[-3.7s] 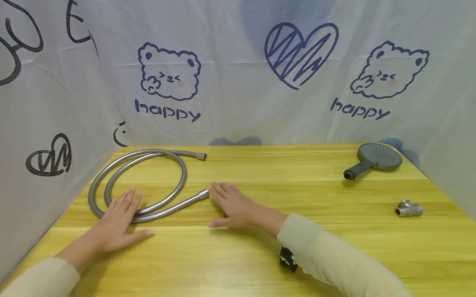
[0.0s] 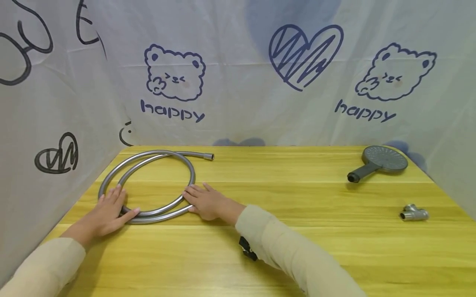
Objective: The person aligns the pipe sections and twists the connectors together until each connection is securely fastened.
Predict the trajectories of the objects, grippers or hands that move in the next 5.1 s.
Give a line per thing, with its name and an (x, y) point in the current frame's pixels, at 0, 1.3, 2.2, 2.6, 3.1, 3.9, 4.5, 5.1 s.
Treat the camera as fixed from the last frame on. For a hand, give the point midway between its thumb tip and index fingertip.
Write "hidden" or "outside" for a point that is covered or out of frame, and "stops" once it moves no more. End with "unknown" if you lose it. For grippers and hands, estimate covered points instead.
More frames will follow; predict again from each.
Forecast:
coiled silver shower hose: (152, 186) hidden (165, 189) hidden hidden hidden (174, 191) (179, 192)

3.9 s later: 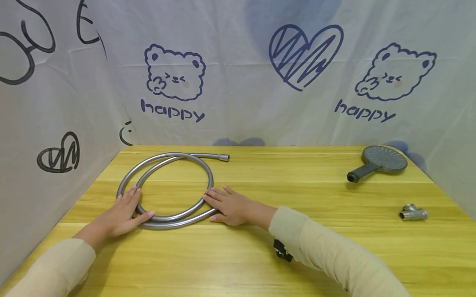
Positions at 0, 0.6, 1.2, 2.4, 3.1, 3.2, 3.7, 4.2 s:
coiled silver shower hose: hidden (175, 191) (179, 192) (188, 192) (193, 193) (194, 193) (197, 193) (201, 194)

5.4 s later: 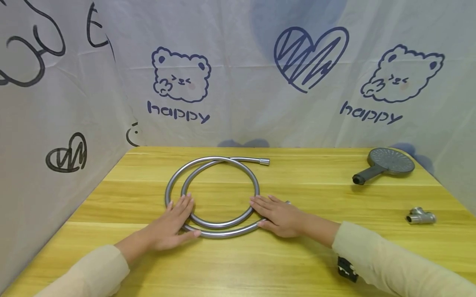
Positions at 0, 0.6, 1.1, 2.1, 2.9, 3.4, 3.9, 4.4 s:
coiled silver shower hose: (216, 197) (218, 198) (219, 198) (221, 198) (229, 199) (233, 198) (236, 199) (237, 199)

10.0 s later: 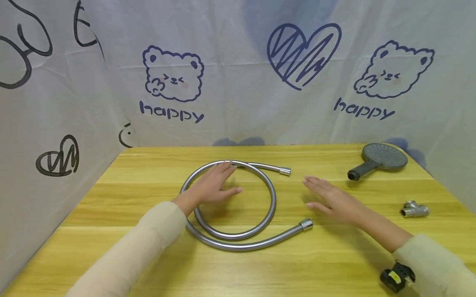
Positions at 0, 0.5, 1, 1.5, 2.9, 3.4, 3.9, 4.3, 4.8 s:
gray handheld shower head: (380, 160) (380, 160) (380, 160) (380, 160) (379, 160) (378, 161) (373, 165) (369, 167) (363, 170)
left hand: (237, 176) (240, 165) (244, 160) (251, 161) (261, 165) (263, 168) (265, 168) (265, 170) (264, 173)
right hand: (300, 190) (313, 186) (323, 184) (330, 184) (344, 175) (343, 176) (334, 178) (326, 180) (318, 181)

